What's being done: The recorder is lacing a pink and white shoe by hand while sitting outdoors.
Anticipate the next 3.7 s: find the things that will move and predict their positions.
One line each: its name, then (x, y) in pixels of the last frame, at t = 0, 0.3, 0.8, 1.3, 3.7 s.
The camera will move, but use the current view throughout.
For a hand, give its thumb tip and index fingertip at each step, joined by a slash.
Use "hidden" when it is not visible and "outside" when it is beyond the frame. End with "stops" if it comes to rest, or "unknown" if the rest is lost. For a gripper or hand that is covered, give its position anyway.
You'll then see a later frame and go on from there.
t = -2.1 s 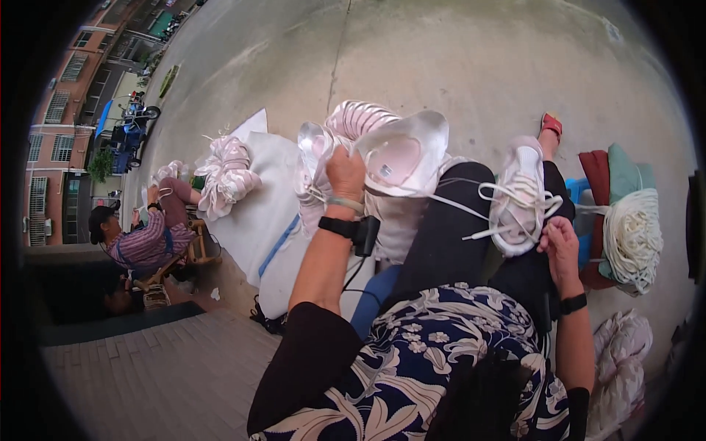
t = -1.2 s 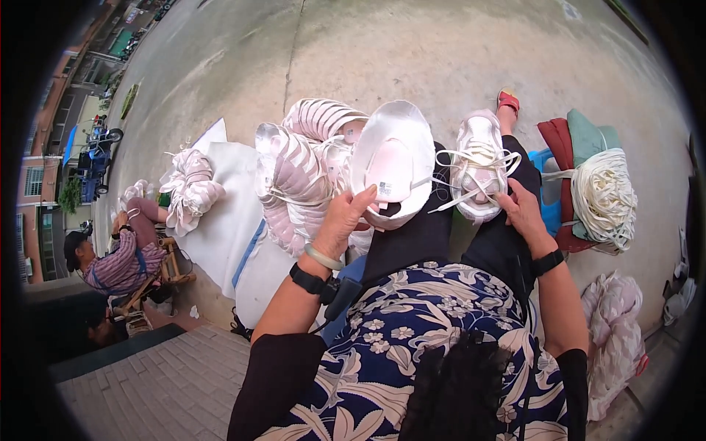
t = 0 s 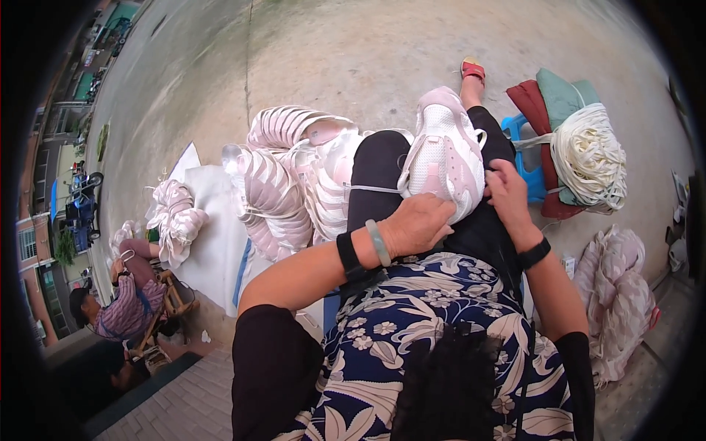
pink and white shoe upper: (443, 160) (439, 154) (440, 164) (446, 156) (448, 143)
left hand: (447, 231)/(448, 215) (440, 225)/(451, 210) (414, 225)/(393, 224) (426, 182)/(409, 189) (400, 163)/(399, 161)
right hand: (483, 176)/(487, 164) (454, 208)/(477, 164) (464, 213)/(482, 165) (473, 199)/(486, 163) (561, 154)/(560, 156)

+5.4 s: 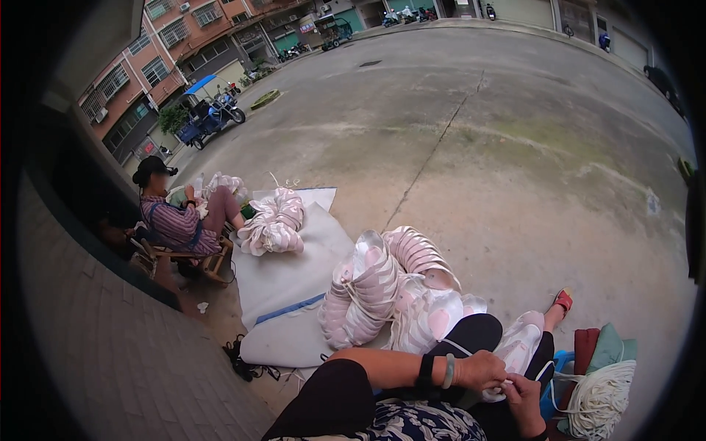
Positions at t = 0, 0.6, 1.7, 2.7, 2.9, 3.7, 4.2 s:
white shoelace: (506, 383) (551, 357) (525, 345) (520, 343) (520, 344) (513, 337) (515, 340)
left hand: (497, 385)/(496, 379) (506, 362)/(506, 358) (520, 343)/(518, 336) (515, 344)/(519, 337) (517, 345)/(519, 341) (483, 304)/(480, 303) (484, 335)/(501, 316)
right hand: (503, 385)/(505, 380) (518, 371)/(516, 369) (529, 350)/(529, 350) (522, 347)/(524, 347) (520, 347)/(521, 347) (530, 358)/(530, 352) (532, 359)/(535, 348)

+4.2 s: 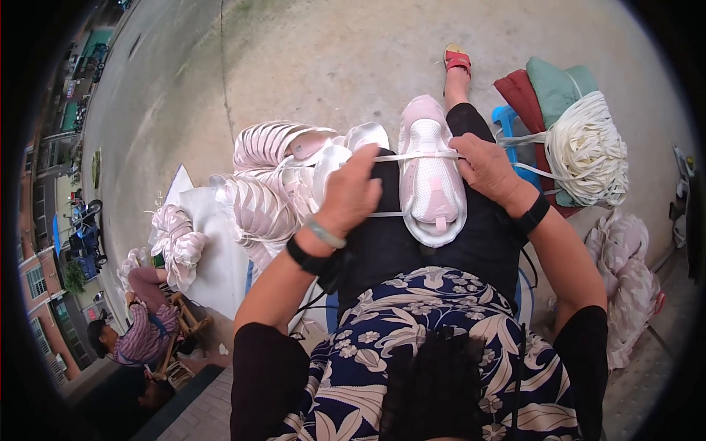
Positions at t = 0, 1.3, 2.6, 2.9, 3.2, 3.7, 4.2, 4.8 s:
white shoelace: (419, 155) (496, 170) (447, 255) (422, 144) (431, 141) (432, 159) (444, 161) (438, 156)
left hand: (375, 179)/(374, 145) (214, 158)/(217, 164) (127, 196)/(127, 189) (116, 209)/(114, 200) (105, 197)/(104, 191) (259, 184)/(255, 193) (427, 177)/(430, 174) (427, 173)/(435, 163)
right hand: (463, 159)/(454, 145) (626, 197)/(624, 193) unknown

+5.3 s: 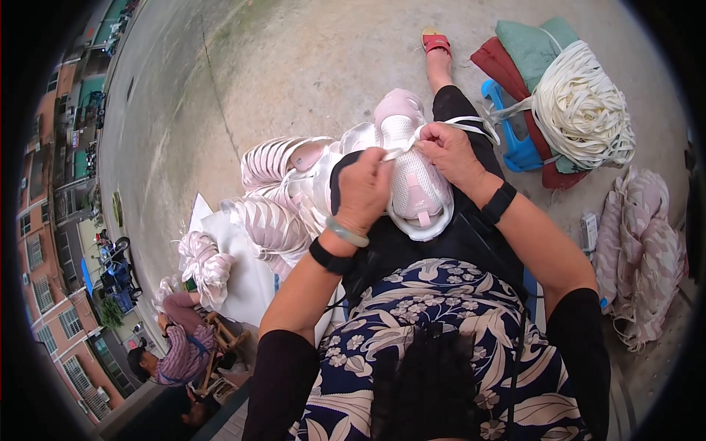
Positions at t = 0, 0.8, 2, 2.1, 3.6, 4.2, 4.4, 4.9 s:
pink and white shoe upper: (410, 165) (410, 165) (408, 165) (407, 164) (400, 134) (403, 131) stops
white shoelace: (404, 148) (401, 148) (390, 149) (389, 148) (399, 143) (402, 141) (395, 142) (412, 140)
left hand: (386, 162)/(390, 157) (368, 154)/(375, 155) (384, 147)/(387, 156) (384, 146)/(387, 155) (416, 164)/(399, 142) (419, 160)/(400, 141) (416, 161)/(393, 142) (418, 157)/(407, 151)
right hand: (419, 145)/(422, 143) (423, 140)/(433, 139) (413, 176)/(403, 158) (412, 176)/(402, 156) (416, 160)/(409, 143) stops

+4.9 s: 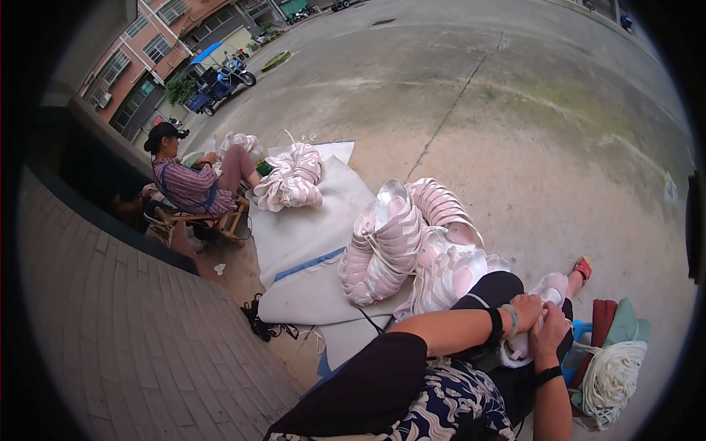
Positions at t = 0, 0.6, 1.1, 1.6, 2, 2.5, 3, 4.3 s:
pink and white shoe upper: (548, 295) (533, 313) (533, 314) (532, 314) (535, 311) (534, 316) (535, 317) (530, 313)
white shoelace: (545, 303) (536, 298) (535, 300) (532, 303) (533, 299) (540, 317) (541, 316) (537, 320)
left hand: (533, 314)/(532, 304) (524, 307)/(524, 300) (522, 303)/(525, 301) (526, 305)/(528, 304) (527, 304)/(532, 300) (526, 306)/(532, 300) (537, 297)/(538, 290) (542, 290)/(531, 292)
right hand: (536, 315)/(547, 306) (531, 309)/(543, 304) (528, 310)/(541, 302) (531, 310)/(540, 306) (532, 310)/(532, 309) outside (549, 348)/(554, 341) (554, 425)/(554, 425)

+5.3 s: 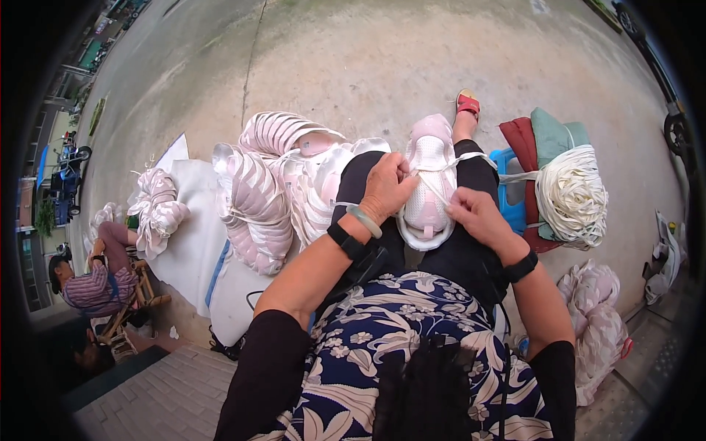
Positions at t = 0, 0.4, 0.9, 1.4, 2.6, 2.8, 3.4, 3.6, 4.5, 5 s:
white shoelace: (435, 187) (442, 172) (446, 185) (450, 174) (457, 177) (441, 179) (420, 176) (424, 176) (433, 175) (432, 189)
left hand: (416, 178)/(404, 172) (434, 172)/(417, 151) (440, 182)/(418, 134) (438, 177)/(421, 132) (444, 190)/(443, 187) (394, 206)/(388, 209) (269, 235)/(261, 239) (366, 194)/(363, 185) (406, 211)/(397, 212) (374, 223)/(367, 228)
right hand: (446, 210)/(456, 212) (430, 197)/(452, 154) (447, 198)/(456, 169) (455, 192)/(450, 173) (453, 191)/(458, 173) (446, 198)/(460, 184) (450, 178)/(456, 177) (457, 166)/(459, 167) (457, 160)/(451, 167) (456, 203)/(460, 196)

